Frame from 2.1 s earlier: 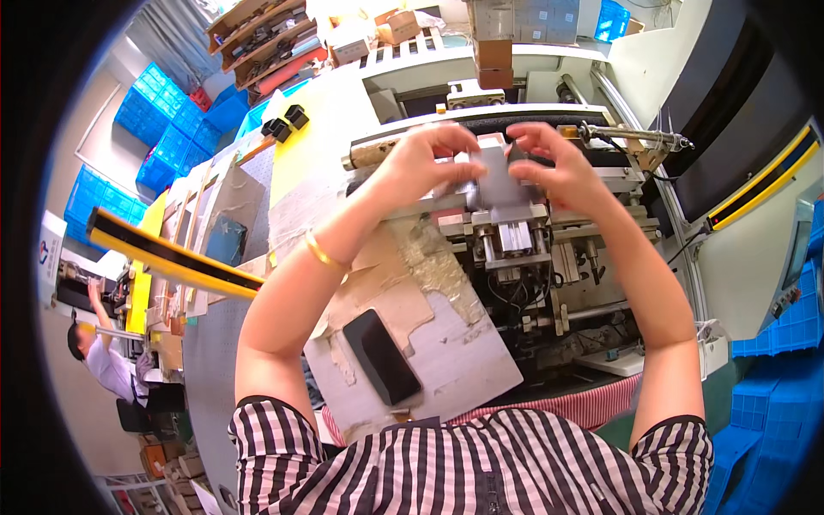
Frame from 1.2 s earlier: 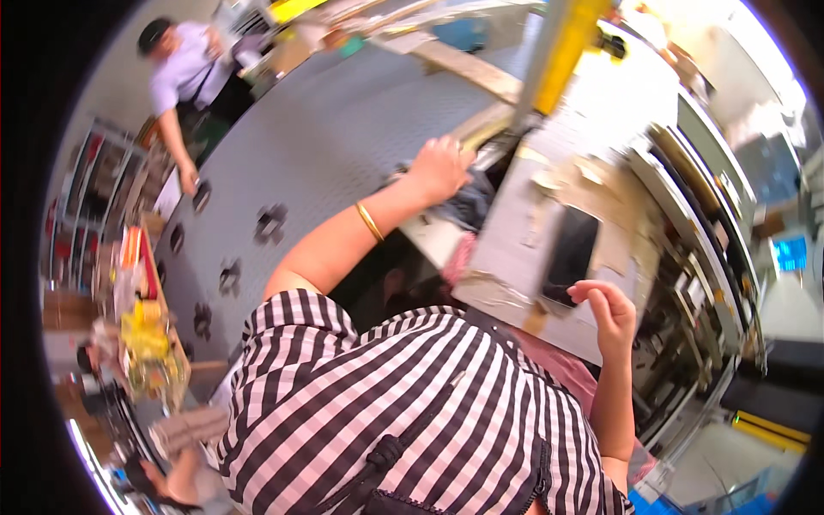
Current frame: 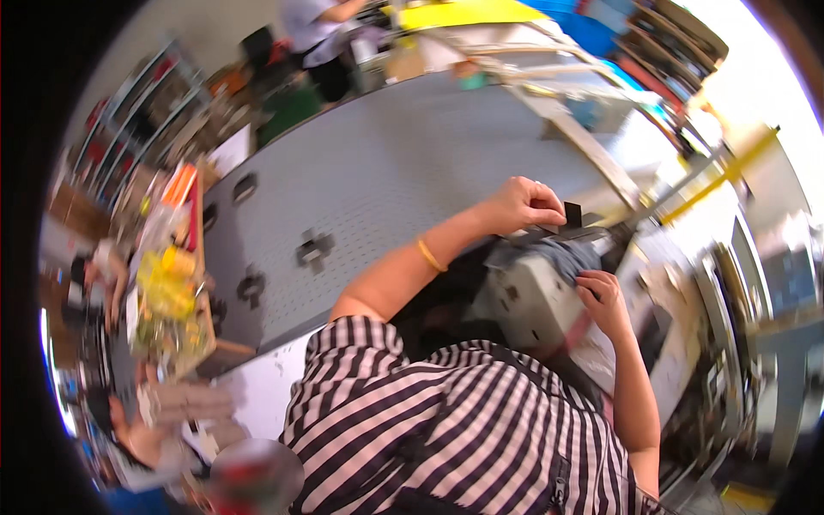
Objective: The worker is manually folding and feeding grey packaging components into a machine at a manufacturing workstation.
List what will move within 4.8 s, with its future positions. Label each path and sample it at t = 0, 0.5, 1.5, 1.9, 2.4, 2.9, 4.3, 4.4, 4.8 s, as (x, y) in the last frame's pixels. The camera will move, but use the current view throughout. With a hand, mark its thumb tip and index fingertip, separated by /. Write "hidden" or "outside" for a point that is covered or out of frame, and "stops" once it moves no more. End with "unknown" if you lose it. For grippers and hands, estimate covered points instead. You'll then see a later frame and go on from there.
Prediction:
grey box with paper flaps: (569, 223) (724, 440) (794, 349) hidden hidden hidden (632, 140) stops
grey box with paper flaps: (314, 250) (314, 250) (314, 250) (314, 250) (364, 218) (469, 199) (762, 353) (774, 342) (787, 342)
left hand: (561, 221)/(561, 216) (684, 393)/(687, 389) (781, 336)/(796, 310) (662, 268)/(653, 267) (380, 234)/(375, 219) (489, 206)/(486, 209) (761, 339)/(774, 321) (773, 330)/(788, 311) (746, 356)/(768, 339)
right hand: (582, 288)/(580, 279) (671, 408)/(676, 389) (793, 347)/(800, 339) (651, 384)/(644, 378) (522, 291)/(514, 285) (542, 300)/(536, 289) (765, 354)/(769, 343) (780, 345)/(783, 337) (770, 376)/(765, 367)

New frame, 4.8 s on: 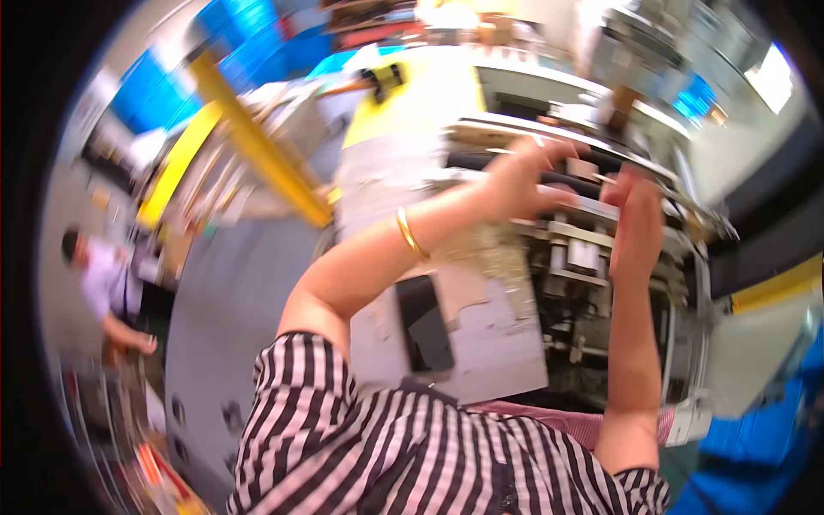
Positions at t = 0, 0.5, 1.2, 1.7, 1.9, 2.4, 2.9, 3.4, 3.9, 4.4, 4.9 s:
grey box with paper flaps: (223, 456) (223, 456) (211, 387) (311, 453) (426, 455) (596, 272) (625, 125) hidden hidden hidden hidden
grey box with paper flaps: (227, 450) (227, 450) (227, 450) (227, 450) (227, 450) (227, 450) (227, 450) (227, 450) (232, 403) (186, 397) (408, 512)
left hand: (569, 206)/(580, 153) (253, 368)/(247, 365) (246, 344)/(249, 343) (376, 398)/(377, 382) (442, 400)/(447, 390) (538, 268)/(554, 232) (609, 118)/(605, 70) (302, 279)/(306, 276) (253, 401)/(248, 398) (255, 355)/(256, 352) (431, 414)/(431, 407)
right hand: (633, 189)/(614, 185) (345, 398)/(339, 393) (287, 395)/(280, 390) (414, 385)/(395, 364) (480, 387)/(473, 361) (576, 273)/(595, 223) (637, 111)/(640, 89) (424, 395)/(413, 389) (281, 404)/(275, 396) (302, 377)/(290, 360) (462, 409)/(458, 383)

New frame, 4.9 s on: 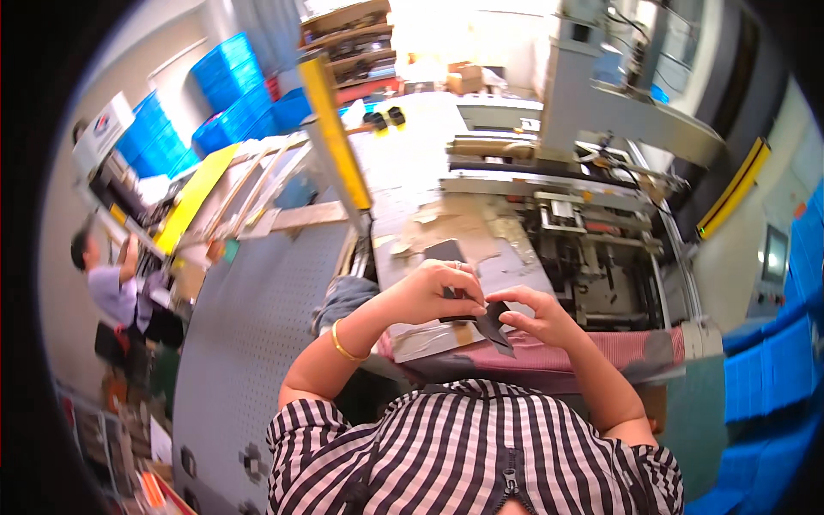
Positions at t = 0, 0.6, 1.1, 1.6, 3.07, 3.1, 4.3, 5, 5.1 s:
grey box with paper flaps: (489, 322) (557, 191) (571, 106) hidden hidden hidden hidden hidden hidden
grey box with paper flaps: (252, 462) (252, 462) (252, 462) (252, 462) (487, 308) (496, 309) (559, 111) stops
grey box with paper flaps: outside outside outside outside outside outside hidden (255, 427) (256, 424)
left hand: (478, 313)/(477, 306) (530, 213)/(536, 187) (560, 114)/(551, 84) (339, 274)/(340, 273) (469, 312)/(472, 306) (476, 312)/(479, 307) (550, 141)/(537, 105) (267, 412)/(262, 411) (268, 421)/(264, 419)
right hand: (501, 320)/(493, 299) (558, 206)/(562, 171) (579, 100)/(582, 87) (455, 334)/(444, 332) (498, 309)/(488, 290) (506, 308)/(496, 288) (603, 108)/(597, 98) (341, 357)/(337, 359) (318, 366)/(316, 367)

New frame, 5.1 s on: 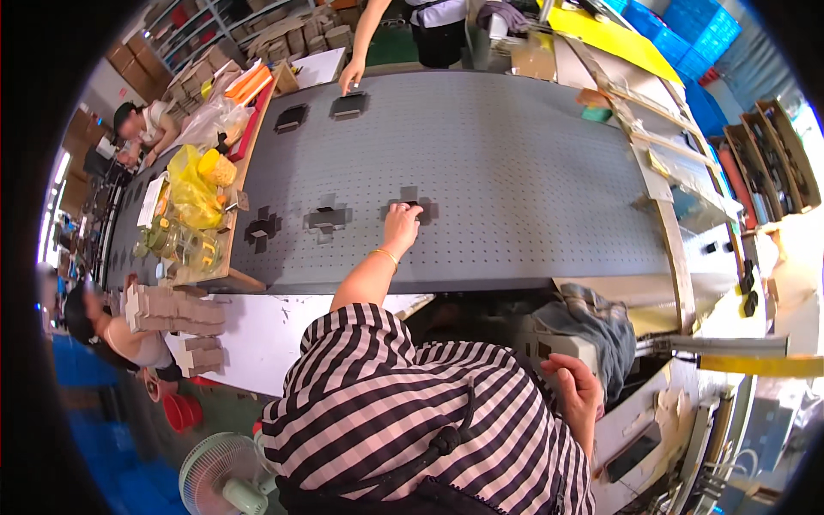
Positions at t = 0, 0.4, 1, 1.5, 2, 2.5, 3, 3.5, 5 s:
grey box with paper flaps: (409, 209) (515, 257) outside outside (729, 513) hidden hidden hidden (742, 416)
grey box with paper flaps: (327, 219) (327, 219) (327, 219) (327, 219) (327, 219) (327, 219) (405, 208) (532, 260) (719, 507)
left hand: (418, 220)/(418, 213) (529, 250)/(529, 247) (612, 512)/(614, 511) (646, 500)/(663, 503) (733, 479)/(752, 472) (675, 441)/(686, 440) (404, 221)/(406, 205) (521, 254)/(519, 254) (724, 477)/(739, 471)
right hand: (559, 370)/(552, 358) (570, 375)/(564, 360) (603, 505)/(616, 493) (646, 513)/(667, 512) (729, 496)/(739, 493) (624, 489)/(625, 481) (550, 393)/(545, 379) (547, 393)/(552, 374) (717, 490)/(725, 484)

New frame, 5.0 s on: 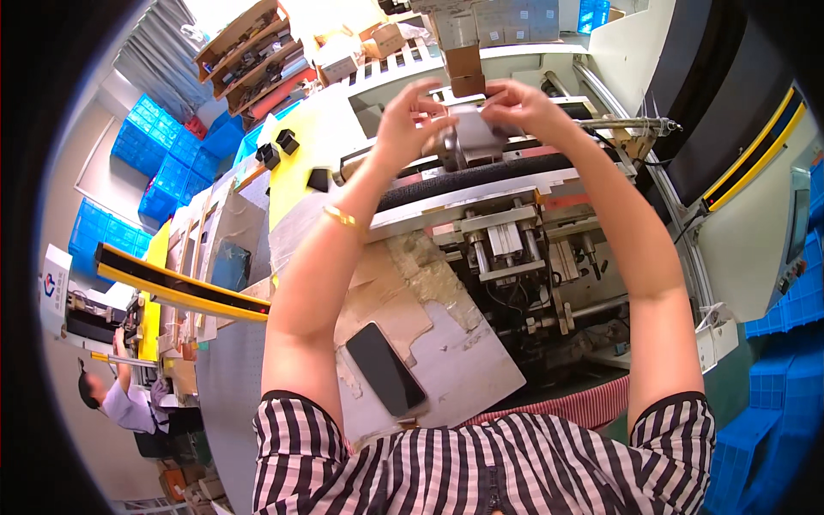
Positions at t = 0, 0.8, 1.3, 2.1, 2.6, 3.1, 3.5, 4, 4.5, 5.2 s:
grey box with paper flaps: (472, 125) hidden hidden hidden hidden (471, 87) stops
grey box with paper flaps: outside outside (292, 495) outside outside (468, 396) (562, 340) (611, 409) (553, 431) (410, 442)
left hand: (448, 119)/(439, 84) (285, 382)/(281, 373) (312, 489)/(308, 490) (382, 473)/(381, 466) (444, 451)/(445, 441) (460, 375)/(459, 345) (431, 318)/(416, 271) (423, 342)/(407, 292) (402, 357)/(386, 311) (414, 374)/(399, 328)
right hand: (484, 112)/(481, 91) (393, 425)/(383, 420) (314, 485)/(308, 478) (417, 452)/(399, 436) (481, 434)/(469, 399) (495, 363)/(488, 323) (643, 233)/(652, 197) (793, 259)/(797, 251) (776, 269)/(775, 275) (589, 139)/(605, 84)

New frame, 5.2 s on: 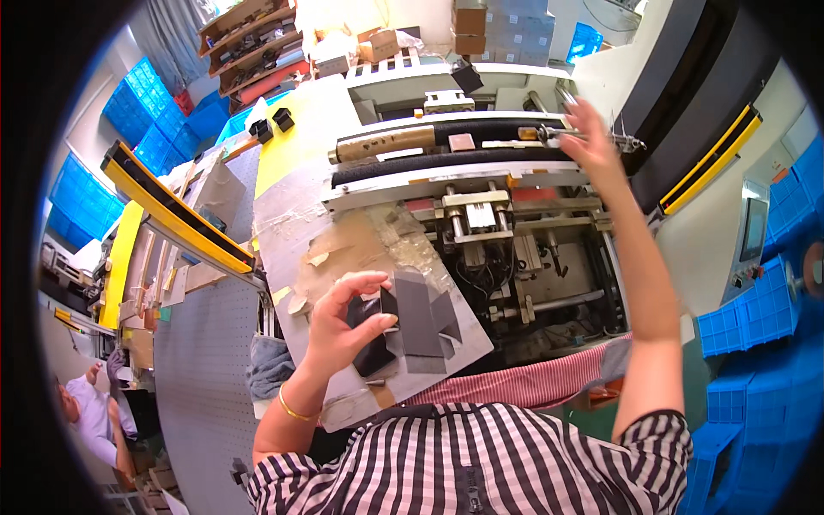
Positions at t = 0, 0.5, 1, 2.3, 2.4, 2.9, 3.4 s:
grey box with paper flaps: (466, 77) (332, 225) (670, 303) (660, 338) stops
grey box with paper flaps: (415, 321) (346, 345) (377, 355) (452, 220) (470, 210) (420, 246) (451, 201)
left hand: (392, 322)/(381, 277) (324, 354)/(303, 319) (348, 360)/(332, 316) (425, 222)/(409, 174) (435, 208)/(418, 157) (383, 230)/(374, 193) (425, 196)/(408, 153)
right hand: (559, 138)/(578, 97) (364, 236)/(345, 215) (660, 309)/(680, 291) (479, 232)/(475, 184) (497, 218)/(497, 166) (738, 274)/(744, 275) (688, 192)/(684, 175)

